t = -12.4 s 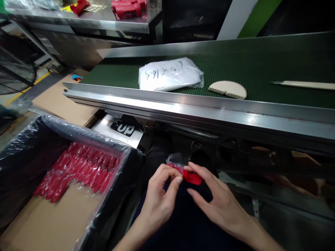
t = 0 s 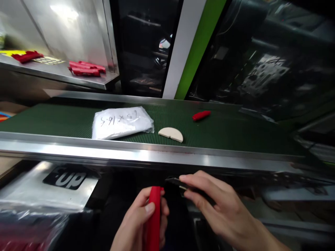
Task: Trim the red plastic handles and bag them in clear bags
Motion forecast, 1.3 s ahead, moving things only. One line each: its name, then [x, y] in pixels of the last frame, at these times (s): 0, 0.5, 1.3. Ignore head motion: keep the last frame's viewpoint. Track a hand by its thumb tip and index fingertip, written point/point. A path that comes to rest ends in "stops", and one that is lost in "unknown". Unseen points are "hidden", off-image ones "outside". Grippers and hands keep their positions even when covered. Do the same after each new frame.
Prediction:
red plastic handle: [153, 220] [160, 237] [158, 242]
wooden-handled trimming knife: [186, 185] [175, 193] [172, 198]
left hand: [156, 200]/[164, 194] [158, 208]/[166, 204] [159, 210]/[167, 208]
right hand: [194, 193]/[182, 182] [196, 205]/[174, 191] [193, 209]/[174, 197]

